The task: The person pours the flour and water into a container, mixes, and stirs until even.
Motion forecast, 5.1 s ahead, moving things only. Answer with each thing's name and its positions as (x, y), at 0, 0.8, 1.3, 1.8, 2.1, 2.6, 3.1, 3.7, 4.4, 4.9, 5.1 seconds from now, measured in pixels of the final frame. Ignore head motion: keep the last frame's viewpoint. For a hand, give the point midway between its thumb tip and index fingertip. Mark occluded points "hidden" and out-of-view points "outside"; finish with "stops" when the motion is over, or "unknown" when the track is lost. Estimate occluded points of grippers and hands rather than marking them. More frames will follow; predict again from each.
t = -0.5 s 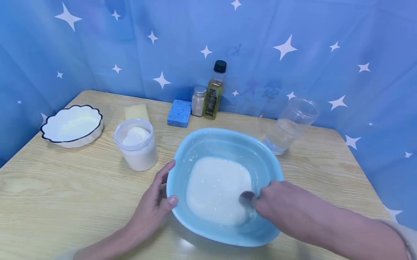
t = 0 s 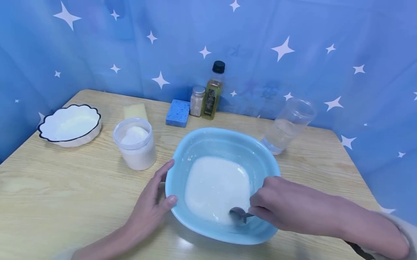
dark metal spoon: (244, 214) (217, 168) (227, 164) (232, 191) (227, 172) (251, 190) (251, 199) (252, 182) (247, 205) (253, 181) (247, 204)
right hand: (263, 219) (237, 173) (249, 174) (256, 190) (252, 175) (271, 186) (273, 188) (274, 179) (267, 194) (273, 180) (267, 192)

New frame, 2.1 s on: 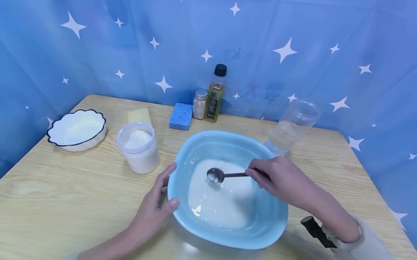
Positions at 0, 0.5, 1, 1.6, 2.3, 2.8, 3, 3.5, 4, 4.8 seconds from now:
dark metal spoon: (229, 175) (252, 194) (253, 203) (254, 185) (249, 209) (255, 184) (249, 207) (246, 167) (238, 183) (252, 170)
right hand: (253, 178) (273, 189) (275, 192) (276, 182) (269, 197) (275, 183) (269, 195) (264, 168) (261, 178) (268, 172)

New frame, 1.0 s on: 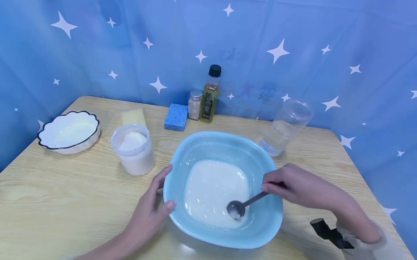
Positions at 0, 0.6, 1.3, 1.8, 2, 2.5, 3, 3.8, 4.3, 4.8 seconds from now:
dark metal spoon: (248, 202) (249, 185) (245, 208) (250, 184) (244, 206) (241, 167) (233, 183) (247, 170) (248, 174) (246, 179)
right hand: (270, 191) (271, 181) (265, 196) (270, 182) (264, 194) (259, 168) (256, 177) (263, 171) (266, 175) (265, 180)

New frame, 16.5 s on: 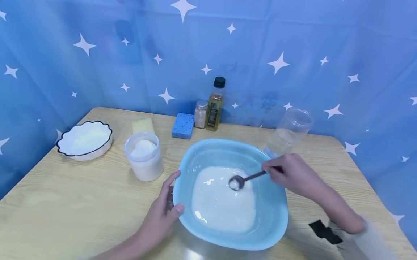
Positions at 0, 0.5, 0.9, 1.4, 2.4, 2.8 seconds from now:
dark metal spoon: (250, 178) (219, 200) (241, 171) (242, 205) (223, 174) (252, 173)
right hand: (266, 172) (239, 188) (257, 166) (256, 189) (238, 165) (268, 162)

